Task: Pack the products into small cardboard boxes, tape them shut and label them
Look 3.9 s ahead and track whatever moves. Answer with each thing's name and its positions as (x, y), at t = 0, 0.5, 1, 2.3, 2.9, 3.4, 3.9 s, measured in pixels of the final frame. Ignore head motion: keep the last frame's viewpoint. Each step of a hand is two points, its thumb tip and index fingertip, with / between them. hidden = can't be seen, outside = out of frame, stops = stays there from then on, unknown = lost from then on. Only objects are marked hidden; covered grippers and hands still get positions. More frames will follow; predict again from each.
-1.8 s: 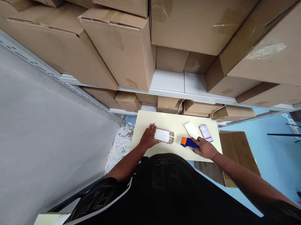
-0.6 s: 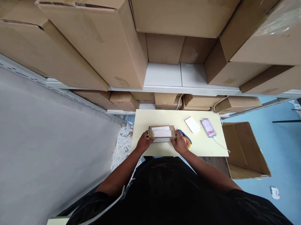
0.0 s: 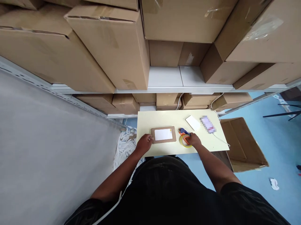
blue and orange tape dispenser: (185, 137) (181, 147) (193, 156) (172, 134) (176, 147) (180, 141) (181, 156)
left hand: (153, 138)/(153, 138) (173, 137)/(173, 142) (180, 133)/(179, 134) (159, 151)/(160, 135) (169, 147)/(164, 132) (165, 142)/(165, 130) (171, 142)/(168, 130)
right hand: (187, 138)/(189, 136) (186, 149)/(187, 140) (196, 158)/(195, 151) (175, 137)/(175, 133) (178, 150)/(179, 147) (183, 144)/(184, 141) (185, 158)/(185, 154)

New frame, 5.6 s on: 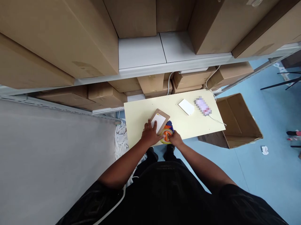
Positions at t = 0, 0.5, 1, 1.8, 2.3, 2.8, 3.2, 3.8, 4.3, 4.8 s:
small flat cardboard box: (159, 122) (156, 122) (153, 121) (153, 122) (152, 123) (151, 124) (151, 124) (160, 124) (161, 123) (165, 122)
blue and orange tape dispenser: (167, 133) (173, 135) (161, 146) (190, 136) (186, 110) (167, 52) (163, 46) stops
right hand: (170, 136)/(171, 133) (177, 137)/(177, 132) (164, 142)/(160, 137) (195, 138)/(193, 135) (191, 111)/(191, 108) (169, 43)/(172, 53) (165, 126)/(166, 130) (173, 116)/(171, 121) (173, 118)/(175, 121) (181, 131)/(181, 134)

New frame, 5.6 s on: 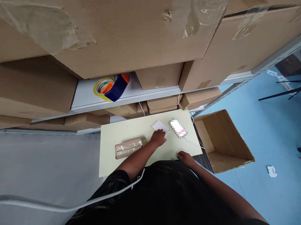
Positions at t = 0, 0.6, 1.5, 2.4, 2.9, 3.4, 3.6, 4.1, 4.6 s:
white adhesive label: (160, 128) (162, 130) (170, 140) (160, 131) (131, 148) (100, 171) (100, 174) (107, 176) (111, 176)
left hand: (166, 138)/(164, 135) (157, 126)/(156, 126) (167, 135)/(169, 132) (149, 132)/(155, 140) (110, 152)/(115, 152) (71, 175)/(81, 172) (71, 177)/(81, 174) (84, 179)/(88, 178) (87, 179)/(92, 180)
right hand: (178, 156)/(178, 157) (176, 153)/(175, 153) (172, 139)/(173, 141) (171, 141)/(168, 138) (138, 156)/(138, 154) (113, 172)/(119, 168) (113, 175)/(119, 171) (120, 176)/(125, 173) (124, 176)/(128, 172)

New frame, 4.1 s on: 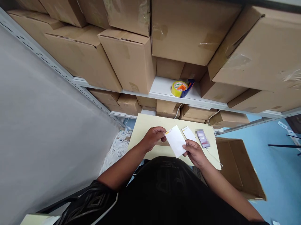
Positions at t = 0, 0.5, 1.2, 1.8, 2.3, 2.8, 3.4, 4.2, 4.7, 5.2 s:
small flat cardboard box: (163, 142) (163, 142) (163, 142) (163, 142) (163, 142) (163, 142) (164, 140) (163, 139) (176, 136) (203, 141)
white adhesive label: (176, 141) (177, 142) (171, 143) (162, 140) (164, 125) (158, 132) (164, 140) (165, 139) (179, 136) (207, 142)
left hand: (166, 135)/(166, 136) (168, 136)/(168, 139) (165, 137)/(164, 139) (157, 137)/(158, 139) (104, 151)/(105, 152) (122, 136)/(124, 137) (157, 139)/(155, 138) (157, 137)/(154, 137) (171, 136)/(167, 131) (199, 135)/(195, 129)
right hand: (182, 145)/(182, 146) (183, 147)/(182, 147) (176, 146)/(177, 141) (166, 135)/(166, 138) (170, 123)/(170, 125) (168, 136)/(167, 134) (173, 138)/(171, 137) (175, 139)/(174, 141) (192, 137)/(189, 140) (223, 150)/(216, 153)

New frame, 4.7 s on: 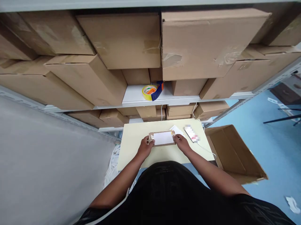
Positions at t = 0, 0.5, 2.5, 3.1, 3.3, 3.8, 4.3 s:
small flat cardboard box: (162, 138) (188, 137) hidden hidden hidden hidden hidden
white adhesive label: (163, 138) (189, 138) hidden hidden hidden hidden hidden
left hand: (154, 141)/(151, 136) (178, 133)/(176, 127) (184, 163)/(182, 160) (130, 195)/(132, 189) (120, 200)/(122, 196) outside outside
right hand: (175, 136)/(174, 139) (205, 142)/(201, 146) unknown

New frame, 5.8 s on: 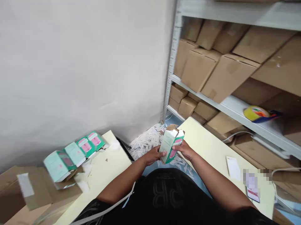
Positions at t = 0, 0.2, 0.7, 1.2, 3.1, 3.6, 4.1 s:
green and pink product box: (171, 145) (197, 144) (216, 142) (214, 141) (216, 143) stops
white bottle with pale green lid: hidden hidden (212, 142) (210, 143) (217, 126) (231, 129) (230, 131)
left hand: (165, 153)/(168, 148) (188, 149)/(189, 148) (210, 141)/(208, 138) (210, 141)/(210, 142) (207, 118)/(205, 117) (222, 127)/(222, 129) (220, 130)/(219, 131)
right hand: (173, 147)/(171, 138) (197, 144)/(194, 136) (206, 147)/(211, 142) (203, 147)/(210, 142) unknown

